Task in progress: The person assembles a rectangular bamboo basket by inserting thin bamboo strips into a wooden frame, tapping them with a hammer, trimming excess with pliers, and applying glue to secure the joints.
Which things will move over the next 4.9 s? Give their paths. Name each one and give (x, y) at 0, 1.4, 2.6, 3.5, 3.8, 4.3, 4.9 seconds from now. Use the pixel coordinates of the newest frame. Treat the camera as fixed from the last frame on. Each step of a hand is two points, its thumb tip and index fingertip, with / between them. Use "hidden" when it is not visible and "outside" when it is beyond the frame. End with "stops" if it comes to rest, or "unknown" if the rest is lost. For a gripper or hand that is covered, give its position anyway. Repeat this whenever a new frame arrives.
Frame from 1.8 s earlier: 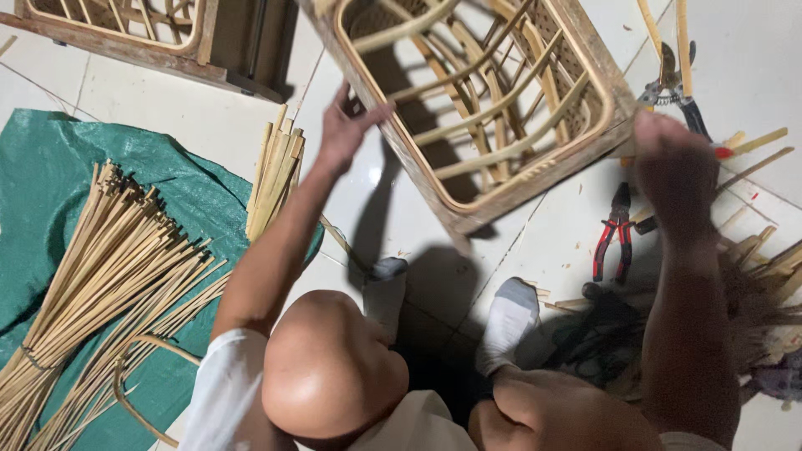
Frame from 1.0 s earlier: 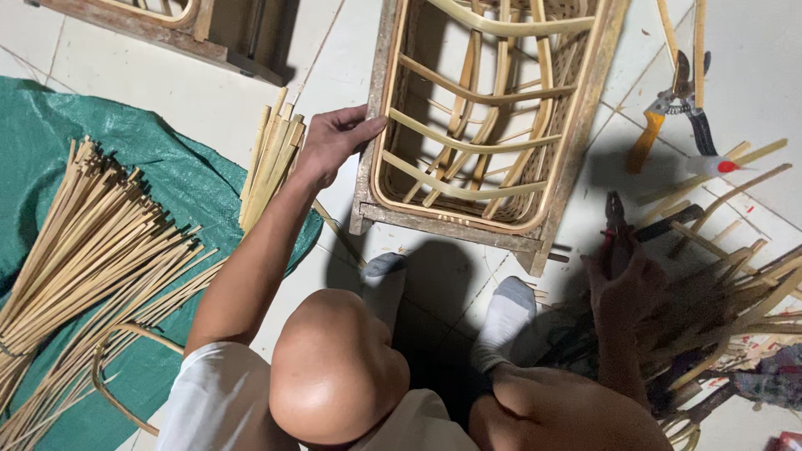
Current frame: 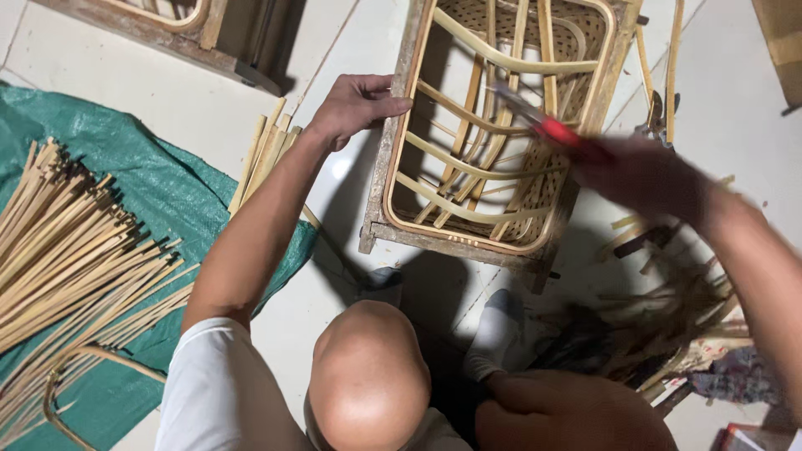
bamboo basket in wooden frame: (495, 119) (494, 118) (490, 124) (493, 133) (487, 144) (486, 147) (494, 131)
red-handled pliers: (549, 128) (471, 91) (462, 132) (448, 172) (434, 232) (432, 233) (564, 213)
left hand: (406, 106)/(401, 83) (397, 116)/(396, 93) (393, 162)/(385, 127) (391, 203)/(378, 165) (398, 232)/(375, 193) (404, 230)/(381, 193) (377, 179)/(372, 154)
right hand: (578, 177)/(579, 178) (490, 124)/(502, 133) (480, 158)/(494, 171) (468, 202)/(481, 208) (460, 266)/(471, 262) (464, 266)/(470, 259) (556, 257)/(557, 259)

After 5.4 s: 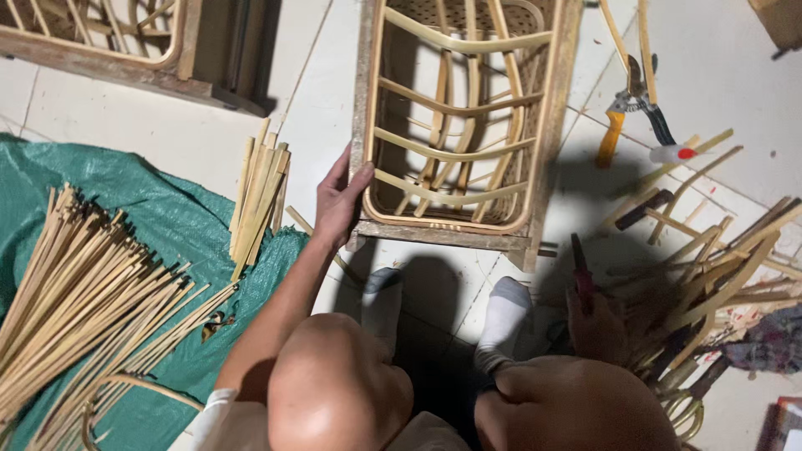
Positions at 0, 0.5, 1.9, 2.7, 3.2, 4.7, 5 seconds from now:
bamboo basket in wooden frame: (461, 106) (471, 113) (507, 98) (474, 123) (452, 122) (463, 126) (458, 126)
red-handled pliers: (581, 276) (565, 253) stops
left hand: (370, 172)/(355, 146) (375, 178)/(363, 155) (401, 178)/(364, 150) (400, 236)/(409, 208) (406, 235)/(418, 204) (407, 240)/(397, 204) (407, 241)/(392, 203)
right hand: (569, 295)/(584, 294) (542, 283)/(569, 250) (618, 322)/(621, 318) (576, 348)/(585, 341) (547, 409)/(561, 392) (475, 216)/(465, 228) (473, 215)/(460, 230)

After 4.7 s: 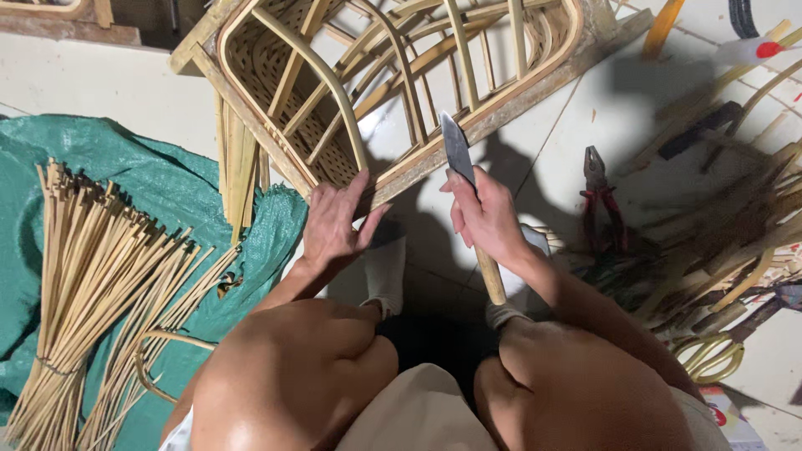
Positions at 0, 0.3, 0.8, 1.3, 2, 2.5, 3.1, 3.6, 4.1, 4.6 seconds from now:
bamboo basket in wooden frame: (401, 73) (395, 71) (394, 74) (389, 75) (385, 73) (386, 77) (390, 79) (394, 79) (385, 78) (381, 59)
knife with wooden handle: (471, 200) (467, 206) (512, 182) (467, 202) (487, 205) (464, 204) (471, 197) (451, 186) (522, 171) (576, 162)
left hand: (381, 209)/(359, 172) (383, 209)/(354, 170) (384, 208)/(349, 169) (384, 208)/(349, 170) (383, 208)/(347, 172) (384, 211)/(351, 176) (384, 212)/(345, 176) (384, 211)/(350, 180) (382, 213)/(349, 181) (383, 214)/(377, 185)
right hand: (455, 177)/(446, 189) (451, 176)/(440, 193) (501, 168)/(481, 154) (456, 212)/(451, 172) (472, 184)/(466, 160) (450, 181)/(436, 188) (459, 197)/(454, 180) (436, 203)/(455, 167) (497, 186)/(515, 150) (559, 171)/(584, 142)

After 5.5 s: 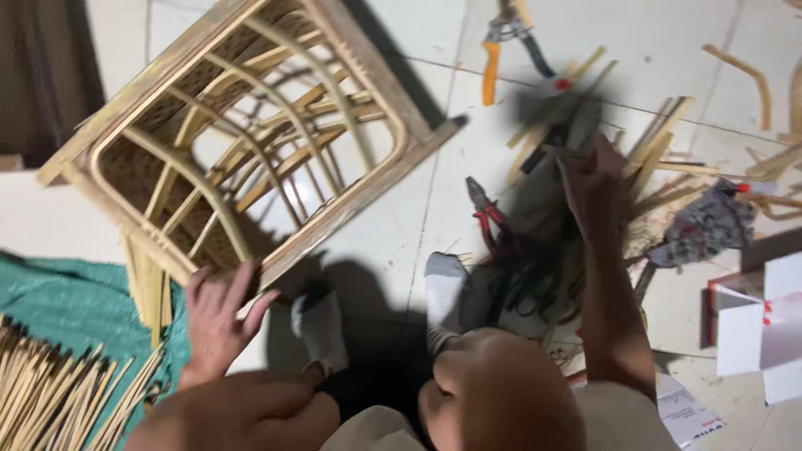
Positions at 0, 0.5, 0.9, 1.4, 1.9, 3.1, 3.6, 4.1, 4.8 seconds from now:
bamboo basket in wooden frame: (251, 140) (254, 146) (268, 142) (292, 178) (285, 173) (293, 176) (294, 178) (299, 179) (303, 180)
glue bottle with red cap: (551, 86) (567, 74) (499, 9) (223, 106) (206, 111) (248, 101) (264, 94) (289, 93) (334, 82)
left hand: (270, 294)/(248, 261) (208, 261)/(167, 248) (217, 260)/(173, 236) (173, 204)/(141, 186) (173, 165)/(124, 151) (172, 163)/(126, 146) (172, 163)/(127, 142) (172, 161)/(130, 142) (174, 162)/(136, 142)
right hand: (563, 162)/(594, 150) (561, 70)/(561, 61) (474, 53)/(487, 14) (227, 137)/(225, 94) (215, 120)/(197, 93) (256, 115)/(244, 89) (275, 100)/(265, 82) (307, 101)/(294, 83) (352, 98)/(341, 75)

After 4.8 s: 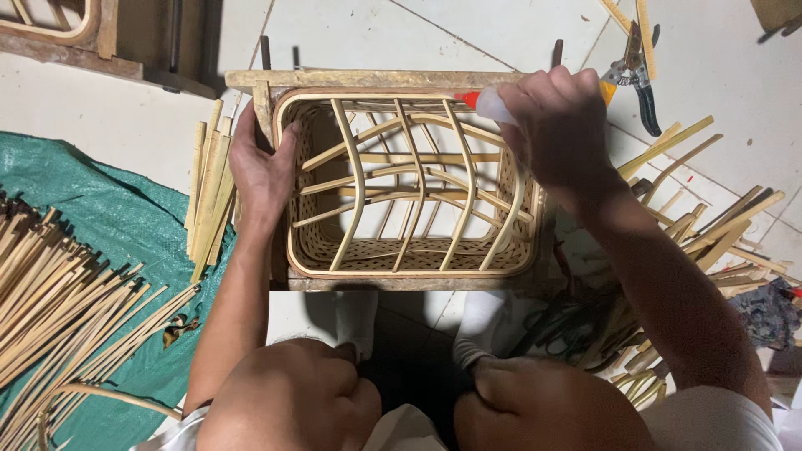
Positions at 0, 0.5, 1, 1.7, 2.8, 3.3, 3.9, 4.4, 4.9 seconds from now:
glue bottle with red cap: (493, 104) (562, 103) (555, 108) (621, 124) (579, 170) (568, 210) (561, 237) (565, 272) (563, 259)
left hand: (293, 128)/(263, 96) (300, 127)/(272, 97) (303, 127)/(280, 96) (306, 127)/(286, 97) (307, 125)/(266, 93) (309, 125)/(263, 92) (307, 125)/(260, 92) (311, 124)/(260, 89) (307, 133)/(267, 99)
right hand: (503, 125)/(508, 101) (560, 111)/(576, 99) (567, 130)/(576, 104) (609, 144)/(627, 122) (593, 169)/(576, 182) (576, 213)/(562, 220) (565, 242)/(555, 245) (569, 269)/(557, 273) (568, 259)/(557, 268)

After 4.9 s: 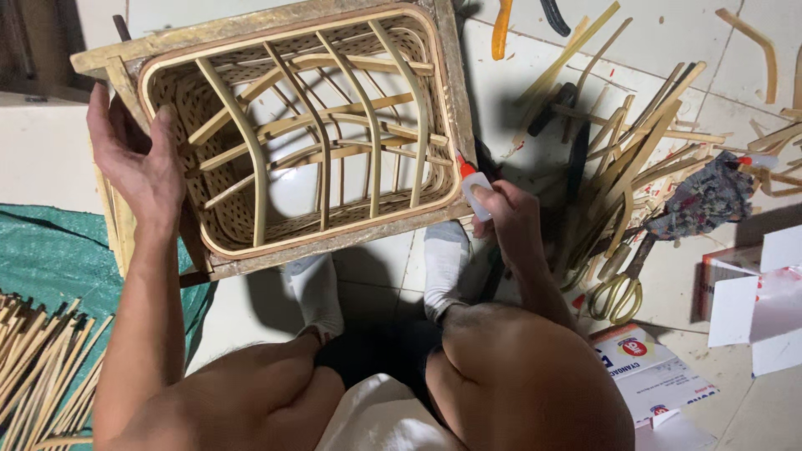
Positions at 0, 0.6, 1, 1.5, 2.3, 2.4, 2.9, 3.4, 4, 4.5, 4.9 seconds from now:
bamboo basket in wooden frame: (303, 133) (295, 134) (308, 137) (318, 140) (307, 144) (300, 146) (328, 127) (322, 129) (319, 121) stops
glue bottle with red cap: (477, 192) (480, 225) (491, 210) (488, 203) (433, 209) (430, 208) (414, 210) (408, 206) (381, 210) (363, 215) (356, 216)
left hand: (167, 119)/(105, 89) (185, 163)/(133, 139) (302, 252)/(285, 223) (305, 247)/(288, 222) (286, 256)/(225, 221) (283, 259)/(216, 223) (220, 226)/(186, 213) (221, 227)/(179, 214) (221, 224)/(181, 213) (226, 224)/(186, 212) (227, 224)/(188, 212)
right hand: (481, 190)/(476, 203) (485, 224)/(478, 235) (491, 228)/(498, 193) (497, 217)/(494, 191) (451, 225)/(434, 196) (449, 225)/(432, 197) (431, 226)/(414, 196) (428, 226)/(412, 196) (398, 222)/(380, 197) (378, 230)/(364, 206) (374, 232)/(356, 205)

